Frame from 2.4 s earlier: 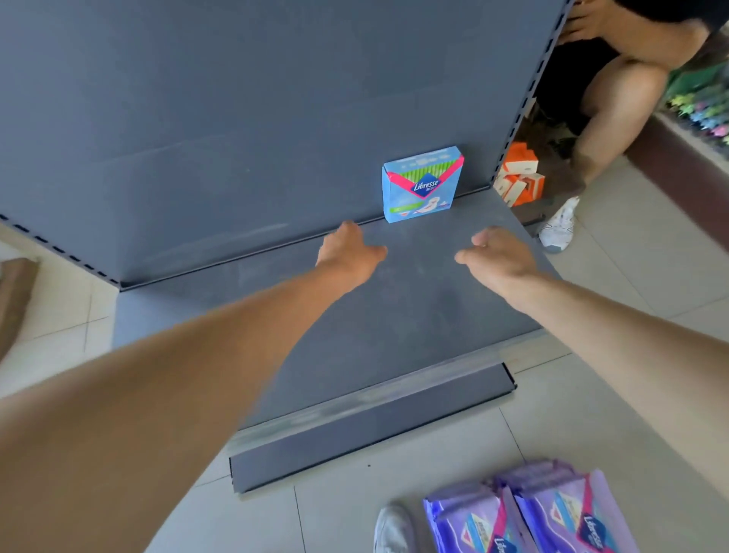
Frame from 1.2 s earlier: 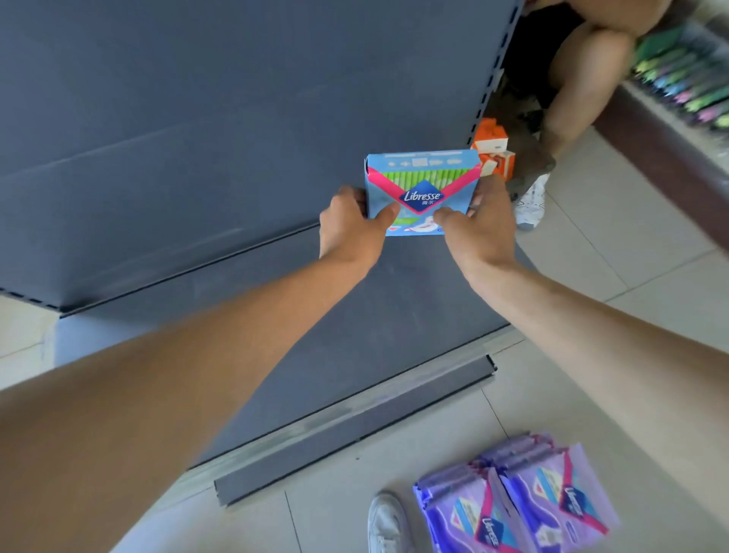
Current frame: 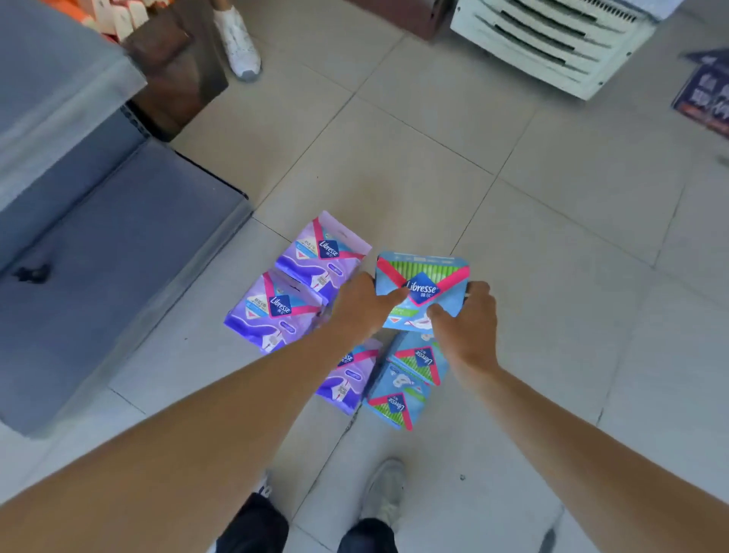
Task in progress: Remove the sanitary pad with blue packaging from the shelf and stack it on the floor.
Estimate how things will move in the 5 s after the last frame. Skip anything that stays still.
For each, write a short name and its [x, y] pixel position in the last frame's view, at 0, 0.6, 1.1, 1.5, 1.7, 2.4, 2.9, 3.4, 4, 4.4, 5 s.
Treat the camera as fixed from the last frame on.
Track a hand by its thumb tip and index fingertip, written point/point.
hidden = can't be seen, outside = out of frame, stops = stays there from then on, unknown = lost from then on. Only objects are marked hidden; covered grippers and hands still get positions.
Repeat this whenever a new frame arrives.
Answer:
blue sanitary pad pack: [420, 291] [424, 384] [409, 407] [416, 397] [420, 394] [405, 374] [423, 384] [423, 384] [423, 384] hidden hidden
blue sanitary pad pack: hidden [179, 451] [179, 451] [179, 451] [179, 451] [179, 451] [178, 450] [200, 438] [386, 383] [396, 392] [410, 397]
left hand: [404, 285]/[381, 298] [406, 386]/[389, 380] [385, 411]/[369, 405] [386, 402]/[372, 389] [391, 403]/[378, 386] [283, 417]/[276, 407] [187, 461]/[165, 485] [192, 440]/[182, 444] [377, 379]/[368, 353] [385, 385]/[373, 365] [397, 395]/[384, 375]
right hand: [432, 306]/[451, 296] [429, 398]/[447, 395] [398, 414]/[420, 415] [403, 409]/[420, 412] [401, 412]/[418, 411] [365, 408]/[389, 385] [192, 451]/[192, 430] [213, 444]/[220, 425] [392, 399]/[405, 399] [393, 407]/[400, 404] [409, 413]/[417, 406]

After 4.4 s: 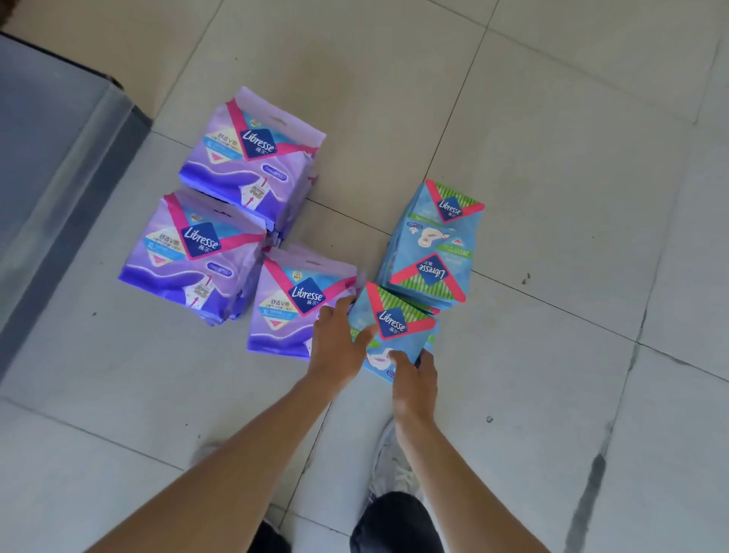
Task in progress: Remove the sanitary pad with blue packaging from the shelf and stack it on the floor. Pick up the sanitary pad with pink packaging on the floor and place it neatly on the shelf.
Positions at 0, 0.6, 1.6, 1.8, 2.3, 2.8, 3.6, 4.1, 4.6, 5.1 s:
blue sanitary pad pack: [391, 331] [412, 335] [409, 323] stops
bunch of pink-purple pad packs: [252, 156] [252, 156] [252, 156] [252, 156] [252, 156] [252, 156] [252, 156] [268, 159] [249, 116] outside
left hand: [374, 325]/[353, 300] [394, 335]/[371, 311] outside outside [46, 328]/[41, 333] [130, 189]/[135, 197] [174, 141]/[165, 150] [228, 143]/[221, 156] [174, 99]/[172, 111] unknown
right hand: [390, 353]/[400, 347] [414, 357]/[424, 345] [169, 325]/[220, 289] [46, 338]/[156, 306] [107, 350]/[154, 330] [239, 205]/[247, 211] [289, 179]/[291, 197] [271, 171]/[278, 184] [232, 123]/[245, 133] outside

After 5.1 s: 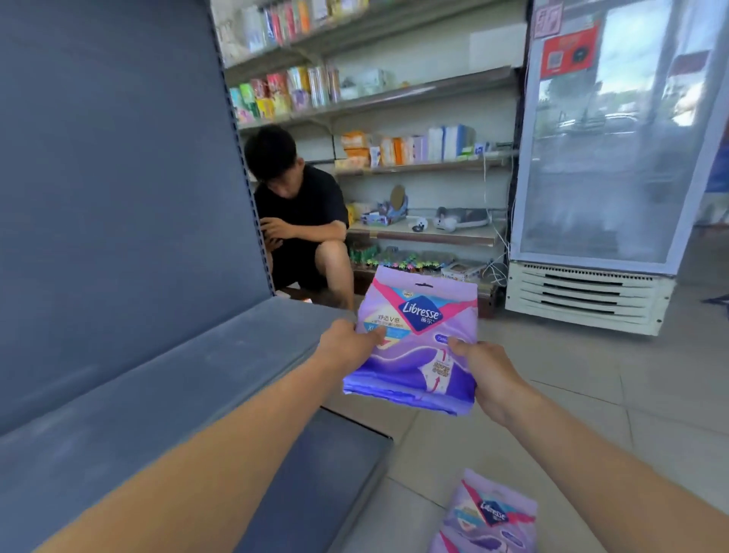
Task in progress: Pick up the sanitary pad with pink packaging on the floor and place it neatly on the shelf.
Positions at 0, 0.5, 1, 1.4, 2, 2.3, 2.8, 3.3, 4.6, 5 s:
bunch of pink-purple pad packs: [413, 336] [180, 330] outside outside outside outside stops
bunch of pink-purple pad packs: [461, 544] [461, 544] [461, 544] [461, 544] [461, 544] [461, 544] [461, 544] [461, 544] [448, 543] [364, 398]
left hand: [384, 326]/[369, 334] [53, 344]/[47, 369] outside outside outside outside [379, 519]/[375, 524] outside [423, 512]/[419, 531] [331, 370]/[326, 382]
right hand: [441, 341]/[442, 348] [158, 328]/[174, 330] outside outside outside [69, 429]/[88, 418] [412, 499]/[423, 495] outside [480, 526]/[484, 538] [392, 382]/[398, 384]

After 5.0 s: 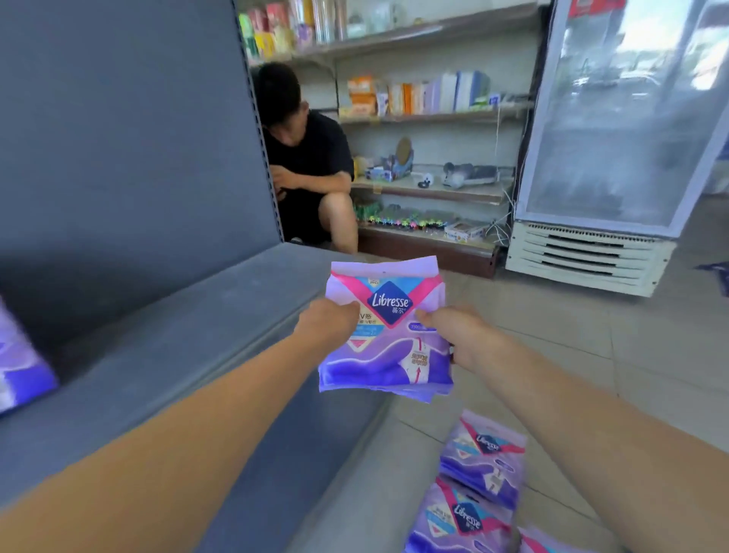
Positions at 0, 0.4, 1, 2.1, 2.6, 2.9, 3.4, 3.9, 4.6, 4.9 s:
bunch of pink-purple pad packs: [385, 327] [125, 283] outside outside stops
bunch of pink-purple pad packs: [552, 542] [552, 542] [552, 542] [552, 542] [552, 542] [552, 542] outside outside outside [543, 529]
left hand: [354, 301]/[346, 314] [56, 258]/[44, 283] outside [27, 371]/[19, 358] [446, 424]/[415, 419] [533, 475]/[518, 471] [542, 552]/[526, 549] outside outside [530, 506]/[511, 495]
right hand: [411, 315]/[416, 317] [171, 264]/[195, 260] outside [102, 369]/[142, 352] [484, 415]/[497, 406] [579, 467]/[599, 476] outside outside outside [559, 505]/[572, 520]

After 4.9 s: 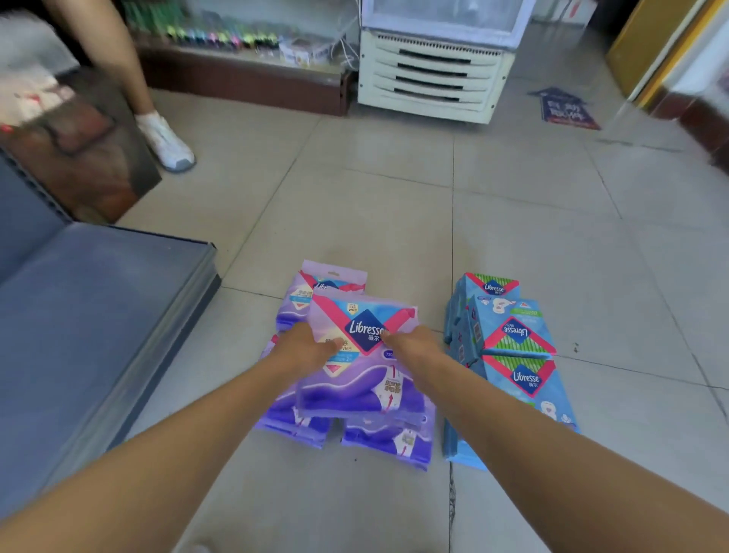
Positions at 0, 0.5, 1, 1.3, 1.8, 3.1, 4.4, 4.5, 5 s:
bunch of pink-purple pad packs: [360, 356] outside hidden hidden hidden hidden hidden hidden hidden
bunch of pink-purple pad packs: [290, 416] [290, 416] [290, 416] [290, 416] [290, 416] [290, 416] [290, 416] [290, 416] [296, 383]
left hand: [346, 339]/[332, 334] outside unknown
right hand: [377, 329]/[389, 339] [107, 94]/[161, 110] unknown

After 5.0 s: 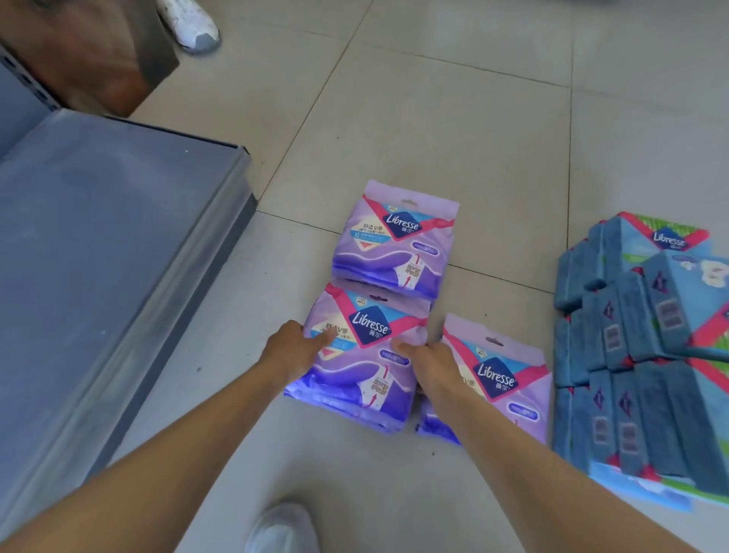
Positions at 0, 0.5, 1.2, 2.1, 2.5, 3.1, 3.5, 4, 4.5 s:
bunch of pink-purple pad packs: [360, 353] [338, 328] hidden hidden hidden hidden hidden hidden hidden
left hand: [334, 327]/[317, 340] [290, 307]/[271, 319] unknown
right hand: [384, 339]/[400, 346] [377, 301]/[391, 302] unknown

